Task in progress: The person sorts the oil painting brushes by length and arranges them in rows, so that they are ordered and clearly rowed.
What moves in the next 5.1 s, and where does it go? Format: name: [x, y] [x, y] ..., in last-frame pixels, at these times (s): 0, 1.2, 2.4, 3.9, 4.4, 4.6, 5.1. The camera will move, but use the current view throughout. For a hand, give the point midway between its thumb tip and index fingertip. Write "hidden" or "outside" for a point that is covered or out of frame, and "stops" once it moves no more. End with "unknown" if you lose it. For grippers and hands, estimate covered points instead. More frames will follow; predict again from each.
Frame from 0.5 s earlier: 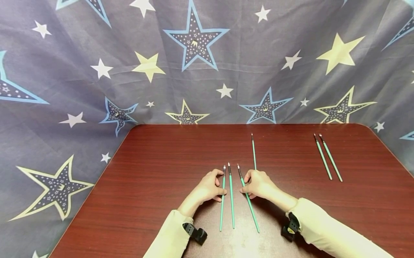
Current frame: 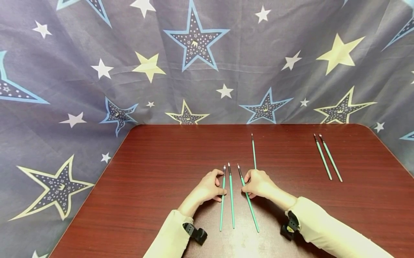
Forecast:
teal paintbrush: [248, 199] [241, 166] [222, 147] stops
right hand: [240, 186] [234, 156] [218, 140] [220, 142] [230, 141] [235, 142] [244, 144]

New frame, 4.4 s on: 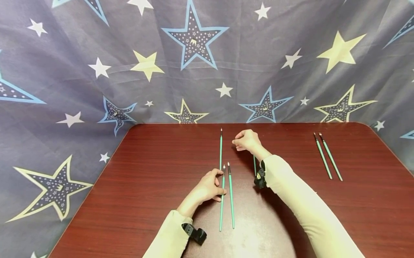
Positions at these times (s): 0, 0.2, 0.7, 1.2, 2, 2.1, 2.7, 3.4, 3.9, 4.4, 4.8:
right hand: [229, 141] [235, 141] [244, 144] [250, 148] [282, 151] [286, 152] [313, 153] [327, 156] stops

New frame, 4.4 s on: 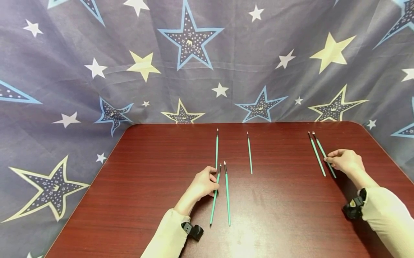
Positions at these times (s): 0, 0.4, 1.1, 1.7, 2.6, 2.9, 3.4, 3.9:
teal paintbrush: [215, 194] [215, 194] [229, 181] [250, 174] [278, 168] [285, 164] [295, 158] [300, 156]
left hand: [213, 177] [213, 178] [224, 168] [245, 162] [272, 156] [278, 153] [288, 148] [292, 147]

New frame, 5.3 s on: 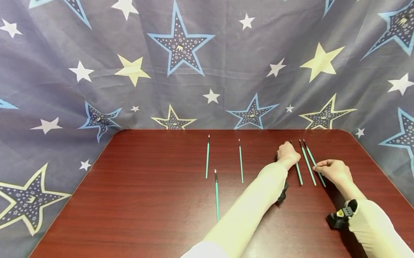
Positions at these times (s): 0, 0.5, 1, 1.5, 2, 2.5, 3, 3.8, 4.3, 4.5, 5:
left hand: [289, 152] [292, 154] [292, 154] [294, 150] [288, 153] [279, 163] [272, 170] [244, 179] [223, 181] [218, 183] [215, 189]

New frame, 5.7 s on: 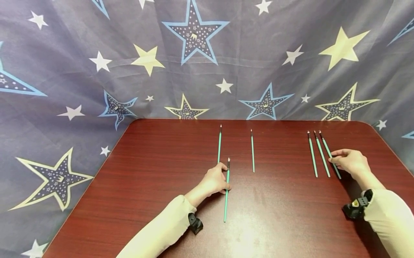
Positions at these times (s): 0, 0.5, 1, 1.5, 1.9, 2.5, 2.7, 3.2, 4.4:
teal paintbrush: [227, 190] [225, 189] [221, 183] [216, 166] [210, 156] [208, 146] [207, 146] [209, 144] hidden
left hand: [225, 178] [224, 178] [221, 170] [213, 155] [208, 146] [205, 138] stops

